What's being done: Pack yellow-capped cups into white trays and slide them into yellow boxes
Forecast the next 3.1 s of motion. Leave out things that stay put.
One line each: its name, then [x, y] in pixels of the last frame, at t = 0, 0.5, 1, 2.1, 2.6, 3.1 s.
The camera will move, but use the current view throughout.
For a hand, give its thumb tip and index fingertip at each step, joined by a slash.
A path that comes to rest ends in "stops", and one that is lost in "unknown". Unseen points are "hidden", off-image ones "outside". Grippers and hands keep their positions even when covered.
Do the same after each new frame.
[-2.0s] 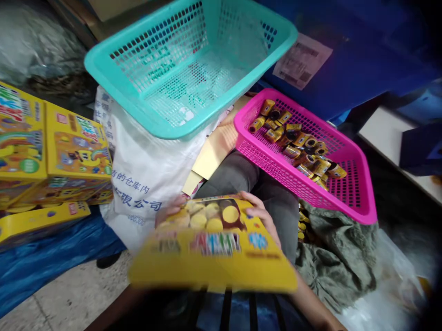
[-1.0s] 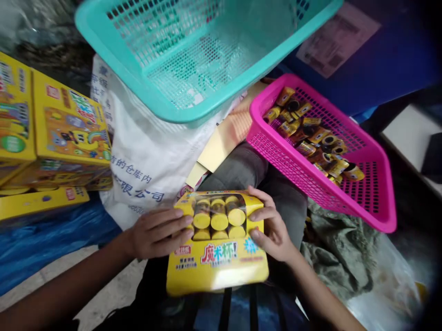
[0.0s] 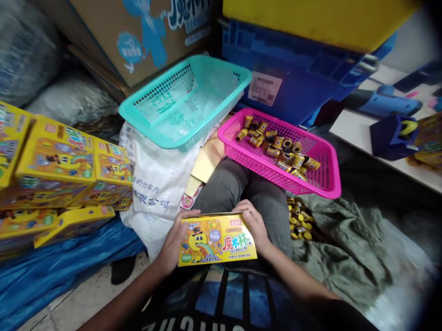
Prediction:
left hand: [188, 219]/[196, 216] [188, 232]/[192, 233] [201, 237]/[211, 227] [200, 229]/[206, 224] [197, 236]/[208, 233] [201, 258]/[208, 249]
right hand: [242, 212]/[233, 216] [243, 232]/[240, 232] [246, 237]/[242, 231] [246, 225]/[241, 225] [244, 244]/[242, 232] [242, 247]/[242, 244]

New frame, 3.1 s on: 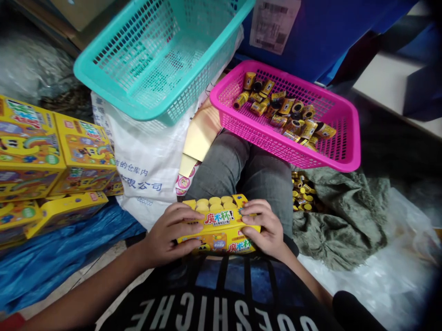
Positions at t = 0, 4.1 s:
left hand: [199, 240]/[205, 232] outside
right hand: [242, 228]/[241, 224] outside/[434, 118]

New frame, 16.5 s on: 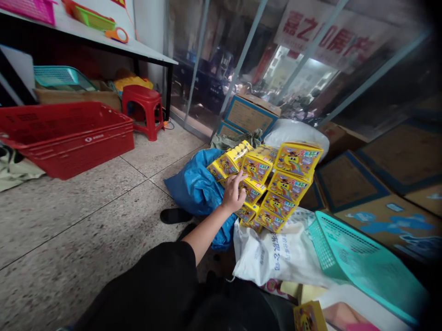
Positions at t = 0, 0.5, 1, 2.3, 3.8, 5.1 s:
yellow box with white interior: hidden hidden outside outside hidden [318, 310]
left hand: [245, 190]/[243, 170] [243, 221]/[247, 203] [259, 236]/[255, 240] [321, 202]/[308, 204] unknown

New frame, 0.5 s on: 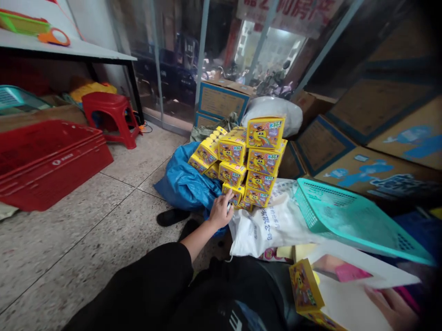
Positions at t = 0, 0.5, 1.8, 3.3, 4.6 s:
yellow box with white interior: hidden [339, 297] [326, 293] hidden [309, 264]
left hand: [231, 205]/[230, 187] [250, 215]/[248, 219] [290, 169]/[280, 173] unknown

